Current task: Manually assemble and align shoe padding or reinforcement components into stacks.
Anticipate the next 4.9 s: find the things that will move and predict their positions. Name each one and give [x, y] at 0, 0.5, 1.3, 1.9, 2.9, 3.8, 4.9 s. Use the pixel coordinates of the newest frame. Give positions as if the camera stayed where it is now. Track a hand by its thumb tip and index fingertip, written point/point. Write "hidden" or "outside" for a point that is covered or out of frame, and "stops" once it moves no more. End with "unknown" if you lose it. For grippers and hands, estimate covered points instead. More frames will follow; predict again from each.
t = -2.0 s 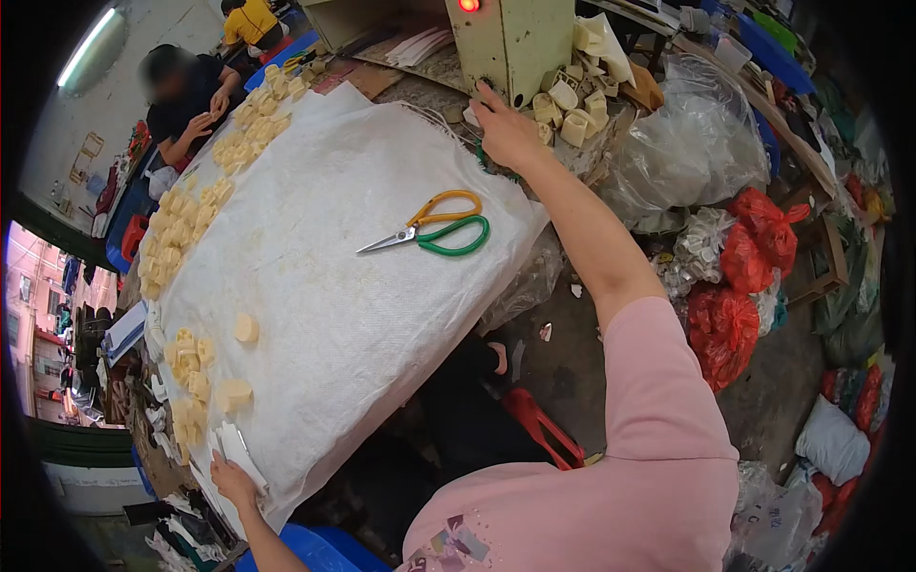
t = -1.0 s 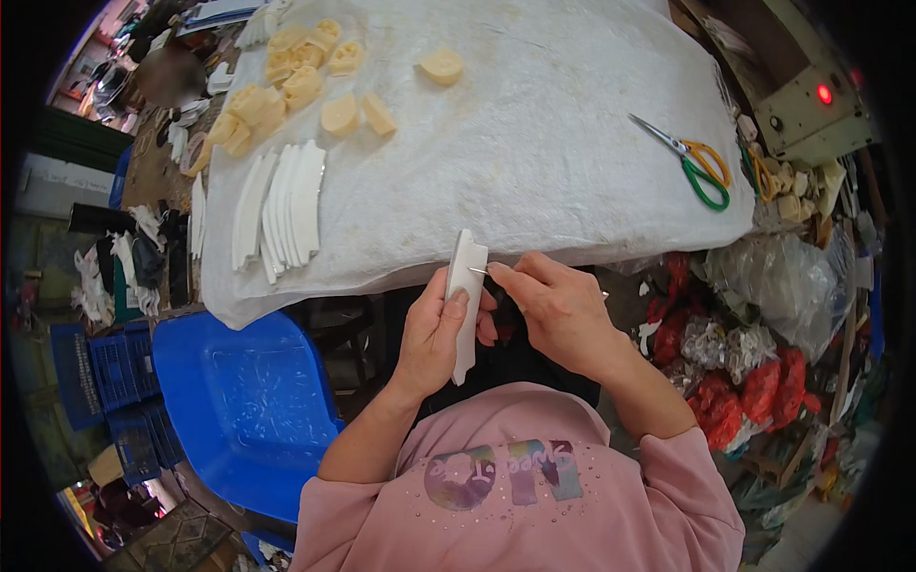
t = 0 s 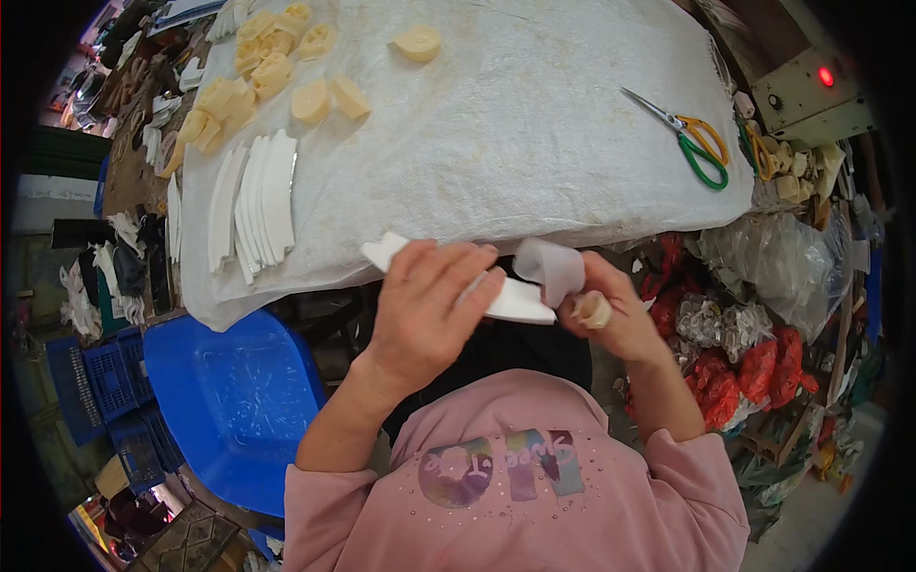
bundle of white curved foil-backed strips: [465, 283] [439, 270] [462, 303] [578, 345] [483, 261] [488, 266] [498, 283]
translucent backing film: [550, 267] [497, 287] [514, 320] [619, 251] hidden hidden hidden
left hand: [471, 295]/[488, 275] [428, 265]/[445, 230] [434, 271]/[477, 270] [572, 351]/[581, 344] [474, 265]/[482, 232] [486, 276]/[486, 262] [490, 286]/[488, 280]
right hand: [559, 317]/[544, 275] [515, 307]/[507, 272] [526, 365]/[497, 358] [604, 285]/[606, 265] [489, 288]/[496, 264] [497, 295]/[500, 258] [503, 292]/[504, 279]

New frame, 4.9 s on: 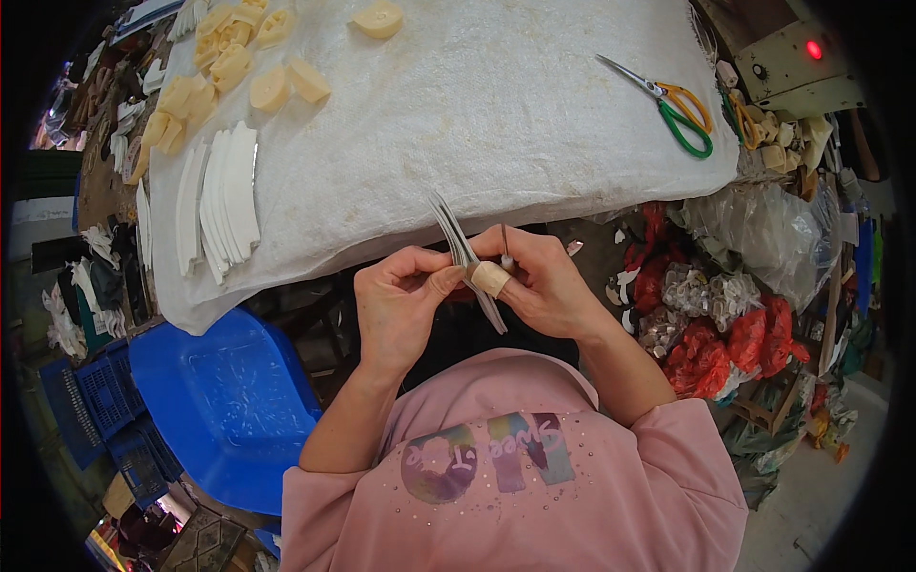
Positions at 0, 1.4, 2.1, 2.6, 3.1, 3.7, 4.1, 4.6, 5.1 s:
wooden-handled awl: [507, 255] [507, 257] [505, 262] [514, 264] [514, 266] [520, 260] [510, 280] [508, 287] hidden
bundle of white curved foil-backed strips: [468, 263] [476, 271] [475, 280] [477, 281] [476, 283] [472, 291] [468, 306] [470, 310] [477, 272]
left hand: [460, 267]/[458, 261] [467, 270]/[468, 267] [463, 276]/[462, 278] [463, 278]/[462, 280] [465, 279]/[465, 282] [473, 294]/[464, 292] [463, 300]/[455, 298] [471, 305]/[454, 300] [467, 280]/[459, 272]
right hand: [474, 272]/[475, 259] [482, 268]/[479, 265] [485, 282]/[476, 276] [483, 285]/[474, 276] [487, 286]/[474, 276] [493, 290]/[489, 292] [486, 307]/[488, 308] [486, 309]/[489, 308] [471, 298]/[485, 268]

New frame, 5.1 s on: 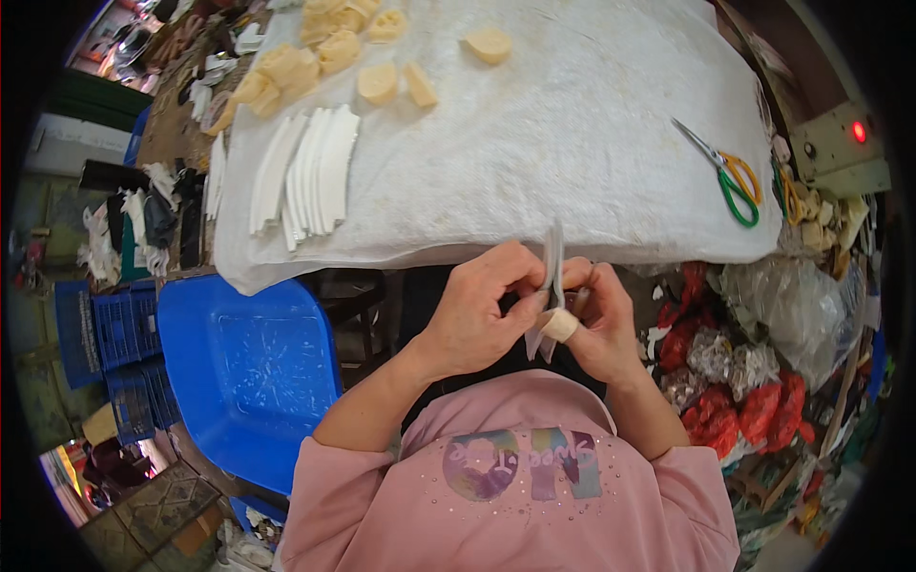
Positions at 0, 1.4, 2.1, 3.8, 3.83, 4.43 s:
wooden-handled awl: hidden [635, 204] [535, 262] hidden hidden hidden
bundle of white curved foil-backed strips: [550, 289] [496, 180] stops
white curved foil-backed strips: hidden [606, 169] [610, 188] stops
bundle of white curved foil-backed strips: hidden [322, 133] [526, 270] [522, 282] [527, 288] [510, 287]
translucent backing film: hidden hidden hidden [554, 312] [555, 316] [550, 405]
left hand: [539, 295]/[534, 286] [337, 164]/[328, 142] [530, 274]/[541, 265] [521, 273]/[530, 242] [525, 277]/[534, 244] [495, 244]/[529, 248]
right hand: [539, 311]/[556, 287] [616, 217]/[621, 187] [554, 290]/[538, 257] [575, 313]/[564, 279] [573, 313]/[561, 279] [579, 397]/[542, 377]

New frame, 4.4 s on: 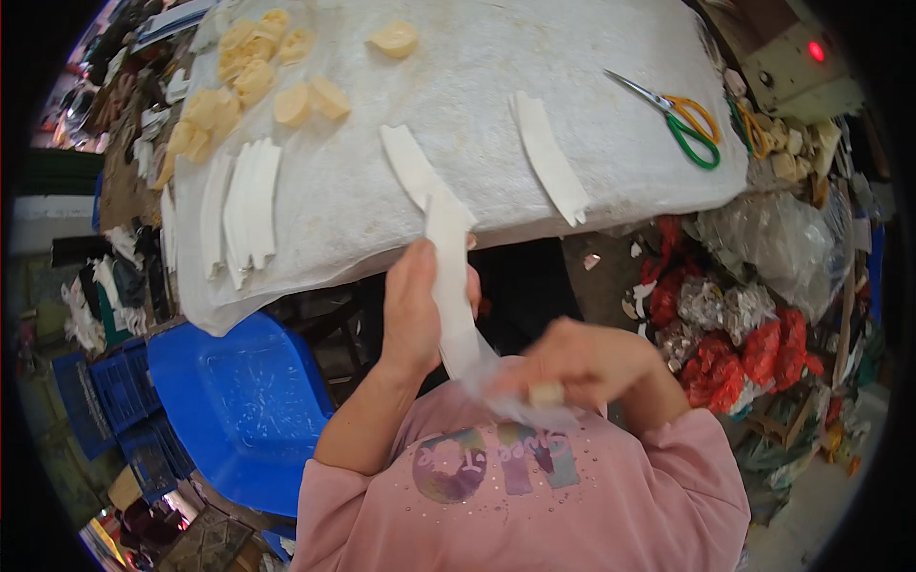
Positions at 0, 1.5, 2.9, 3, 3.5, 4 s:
wooden-handled awl: hidden [592, 276] [594, 233] [613, 225] [600, 220] [565, 256]
bundle of white curved foil-backed strips: [452, 286] [583, 327] [450, 249] [429, 214] [423, 185] [426, 186]
white curved foil-backed strips: hidden hidden [586, 263] [593, 259] [581, 253] [519, 259]
left hand: [426, 246]/[467, 242] [579, 325]/[586, 327] [455, 239]/[465, 208] [429, 220]/[437, 185] [413, 211]/[450, 186] [511, 262]/[513, 257]
right hand: [546, 387]/[501, 373] [609, 271]/[587, 262] [594, 265]/[570, 244] [600, 260]/[580, 239] [589, 245]/[572, 229] [535, 262]/[540, 237]

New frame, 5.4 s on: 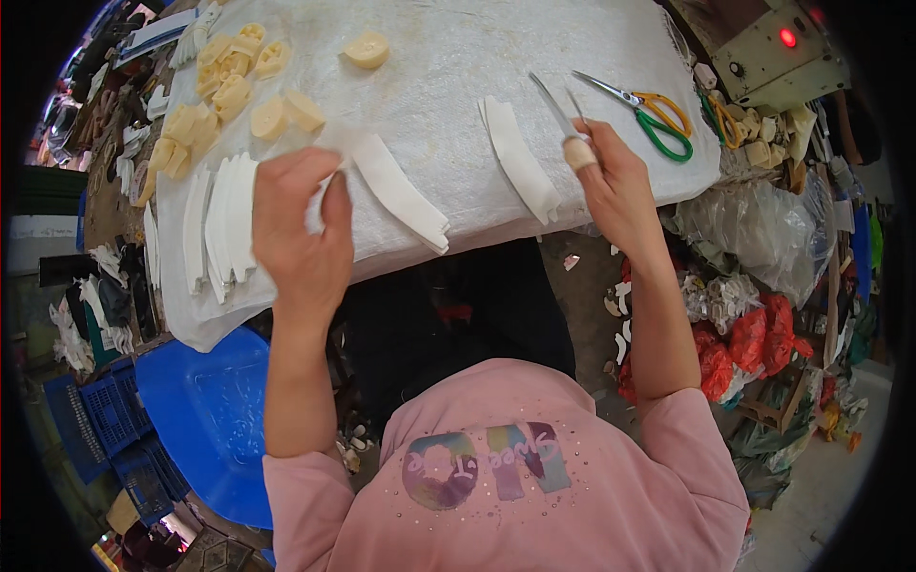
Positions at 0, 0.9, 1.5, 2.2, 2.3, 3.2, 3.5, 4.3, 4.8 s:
wooden-handled awl: [581, 114] [557, 180] [450, 257] hidden hidden [450, 272] [499, 290] [595, 326] [633, 234]
white curved foil-backed strips: [564, 126] [519, 160] stops
bundle of white curved foil-backed strips: hidden [234, 190] [446, 282] [429, 274] [454, 294] [458, 297] [426, 293] [580, 363] [554, 309]
translucent backing film: hidden hidden hidden [508, 328] [518, 309] [480, 345] [463, 360] [653, 260] hidden
left hand: [338, 177]/[339, 170] [253, 215]/[241, 198] [440, 273]/[462, 257] [390, 284]/[408, 258] [420, 303]/[439, 280] [444, 290]/[460, 276] [397, 260]/[435, 248] [564, 363]/[566, 357] [537, 322]/[547, 312]
right hand: [577, 146]/[576, 129] [538, 191]/[530, 154] [492, 284]/[459, 254] [548, 336]/[533, 310] [549, 331]/[534, 299] [490, 301]/[459, 273] [504, 370]/[455, 362] [639, 289]/[640, 276] [619, 241]/[598, 239]

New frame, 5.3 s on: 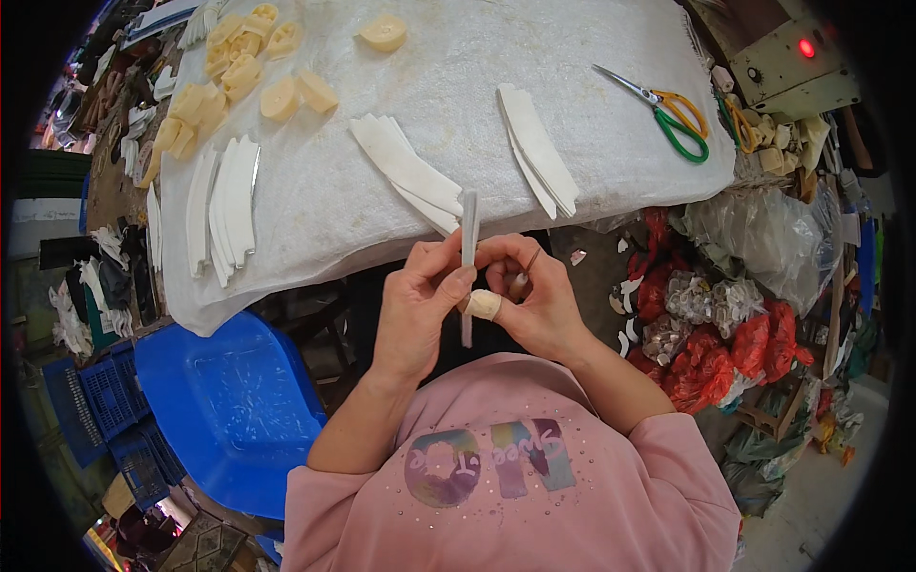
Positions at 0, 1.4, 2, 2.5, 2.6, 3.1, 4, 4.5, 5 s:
wooden-handled awl: [524, 275] [536, 278] [529, 280] [524, 282] [527, 278] hidden hidden [542, 93] [581, 151]
bundle of white curved foil-backed strips: [468, 266] [487, 282] [482, 285] [481, 291] [481, 290] [466, 273] [449, 238] [402, 166] [413, 168]
left hand: [465, 267]/[465, 233] [482, 290]/[477, 280] [477, 292]/[477, 293] [477, 293]/[475, 291] [475, 291]/[472, 286] [443, 269]/[445, 261] [414, 224]/[409, 216] [395, 203]/[406, 190] [253, 197]/[228, 175]
right hand: [464, 297]/[475, 253] [494, 294]/[487, 276] [496, 299]/[487, 279] [497, 297]/[488, 290] [495, 296]/[485, 291] [502, 266]/[495, 246] [578, 206]/[564, 190] [553, 114]/[561, 108] [551, 141]/[556, 108]

